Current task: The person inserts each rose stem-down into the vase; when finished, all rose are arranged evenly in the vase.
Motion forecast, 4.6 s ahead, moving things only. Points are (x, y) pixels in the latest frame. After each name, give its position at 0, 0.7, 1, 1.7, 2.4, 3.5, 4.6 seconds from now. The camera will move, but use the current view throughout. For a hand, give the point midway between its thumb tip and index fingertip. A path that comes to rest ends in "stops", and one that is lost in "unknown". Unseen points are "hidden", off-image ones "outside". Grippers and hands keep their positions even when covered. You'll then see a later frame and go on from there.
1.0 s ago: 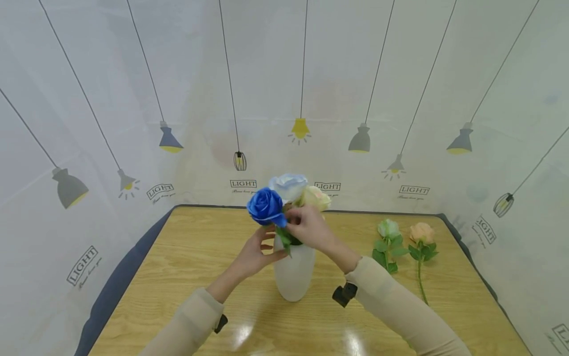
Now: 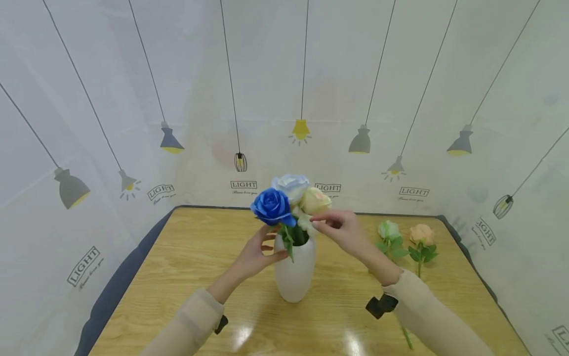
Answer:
light green rose: (389, 232) (389, 232) (389, 232) (389, 232) (389, 232) (388, 233) (378, 213)
right hand: (312, 220) (350, 241) (367, 244) (389, 244) (389, 260) (380, 265) (377, 250)

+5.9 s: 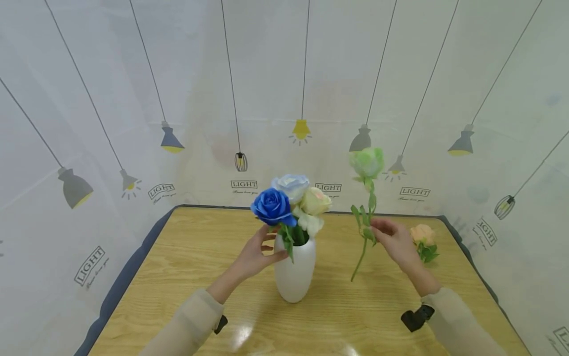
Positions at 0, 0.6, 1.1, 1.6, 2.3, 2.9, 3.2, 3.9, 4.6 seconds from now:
light green rose: (367, 165) (374, 145) (393, 108) (412, 77) (362, 99) (343, 110) (341, 128) (342, 115) (313, 161)
right hand: (366, 222) (370, 210) (370, 194) (365, 175) (334, 190) (326, 195) (321, 205) (315, 197) (302, 223)

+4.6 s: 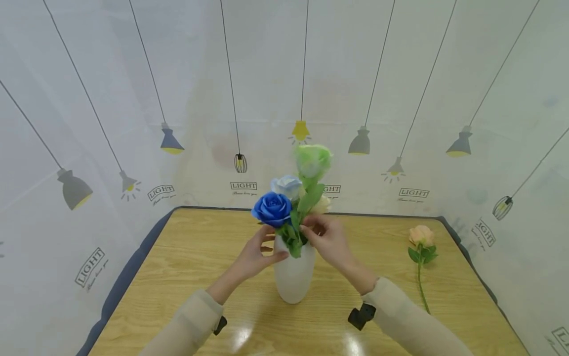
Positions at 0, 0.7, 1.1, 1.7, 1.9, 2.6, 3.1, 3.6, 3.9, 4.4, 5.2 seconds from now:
light green rose: (312, 162) (318, 172) (317, 170) (304, 175) (298, 181) (298, 197) stops
right hand: (302, 224) (309, 220) (313, 196) (305, 202) (302, 207) (301, 220) (317, 215) (359, 229) (376, 238) (397, 246) (419, 264)

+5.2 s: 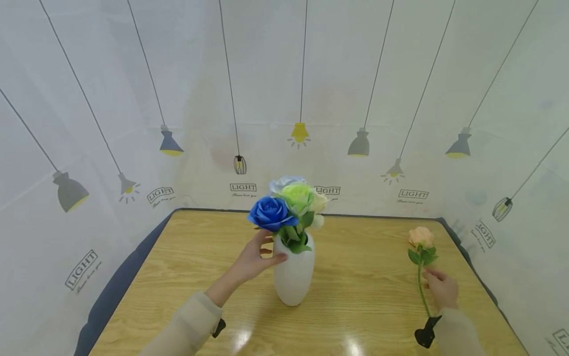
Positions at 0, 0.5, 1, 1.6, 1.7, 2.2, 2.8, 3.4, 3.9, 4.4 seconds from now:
peach rose: (421, 238) (421, 238) (421, 239) (431, 242) (431, 241) (415, 218) (403, 193) (396, 169) (394, 150) (391, 133)
right hand: (419, 266) (414, 278) (412, 278) (417, 276) (417, 276) (402, 261) (391, 247) (384, 234) (373, 223) (360, 214)

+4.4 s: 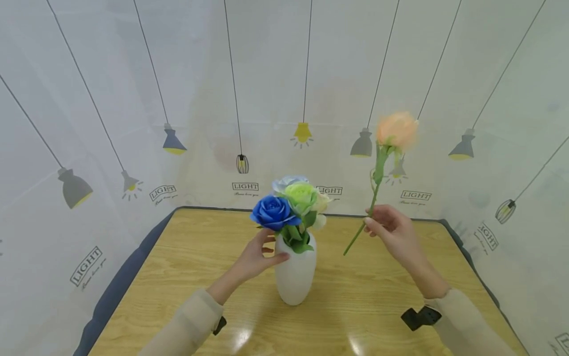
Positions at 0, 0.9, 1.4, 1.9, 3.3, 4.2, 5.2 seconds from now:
peach rose: (397, 133) (390, 120) (361, 142) (346, 154) (331, 146) (326, 158) (340, 169)
right hand: (363, 214) (336, 205) (322, 221) (314, 228) (312, 222) (308, 231) (324, 204)

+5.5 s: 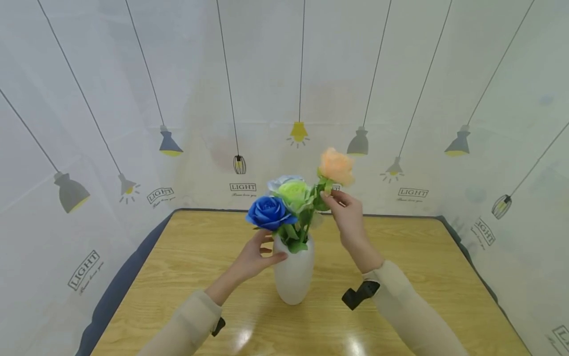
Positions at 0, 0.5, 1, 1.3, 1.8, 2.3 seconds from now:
peach rose: (336, 167) (333, 168) (324, 186) (321, 204) (315, 216) (316, 219)
right hand: (324, 190) (320, 192) (314, 212) (317, 230) (317, 241) (320, 244)

